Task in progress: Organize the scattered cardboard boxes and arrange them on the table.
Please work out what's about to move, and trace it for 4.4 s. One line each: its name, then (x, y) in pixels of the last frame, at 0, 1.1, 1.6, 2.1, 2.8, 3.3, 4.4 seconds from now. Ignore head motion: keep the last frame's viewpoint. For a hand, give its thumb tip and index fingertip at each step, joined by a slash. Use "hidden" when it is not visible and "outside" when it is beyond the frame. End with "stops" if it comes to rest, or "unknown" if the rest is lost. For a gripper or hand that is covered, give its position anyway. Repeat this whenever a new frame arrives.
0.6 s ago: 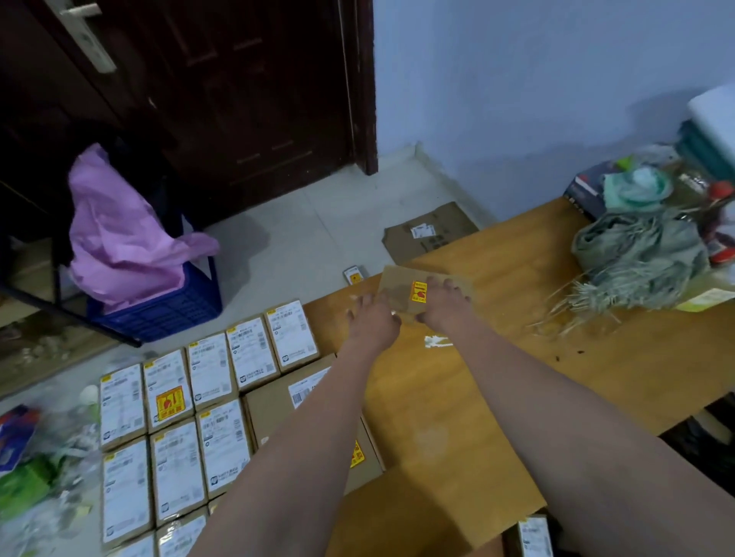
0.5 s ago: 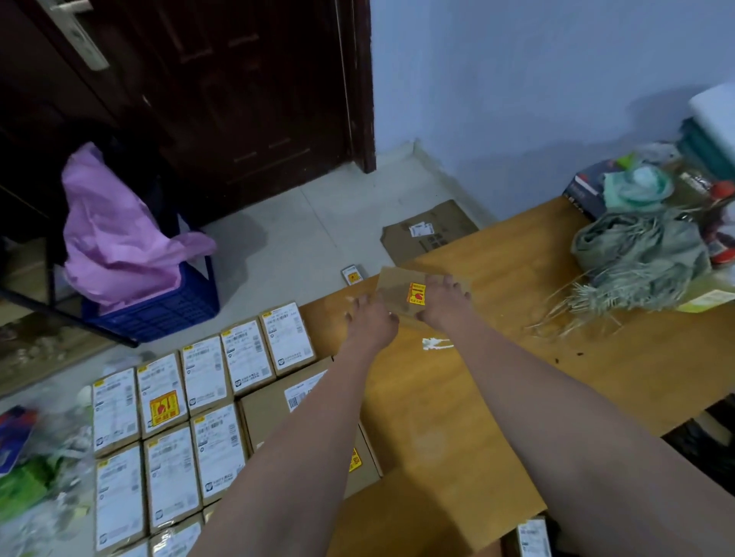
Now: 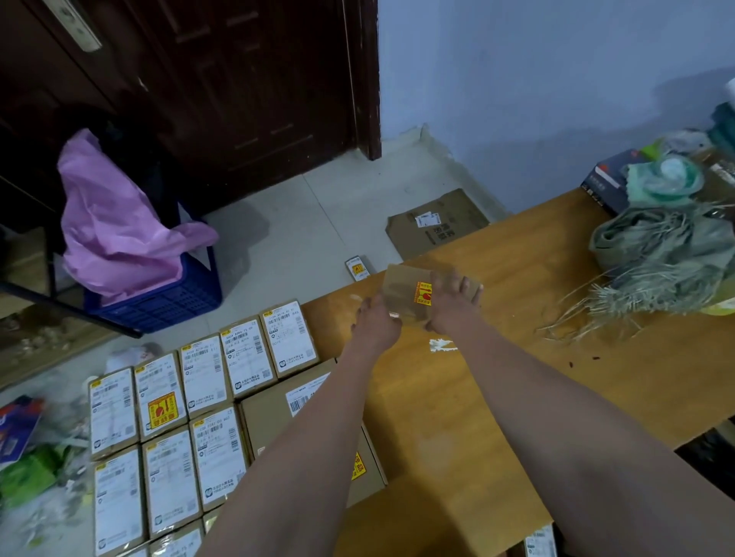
small brown cardboard box with white label and yellow sticker: (425, 294) (360, 336) (363, 365) (371, 353) (373, 370) (389, 387) (391, 397)
left hand: (397, 322)/(385, 290) (343, 327)/(338, 326) (354, 373)/(305, 360) (323, 364)/(293, 361) (360, 378)/(337, 363) (325, 442)/(320, 390) (313, 438)/(313, 392)
right hand: (428, 328)/(437, 272) (399, 330)/(381, 330) (377, 373)/(386, 367) (398, 334)/(407, 336) (377, 368)/(383, 372) (389, 397)/(397, 373) (394, 401)/(408, 378)

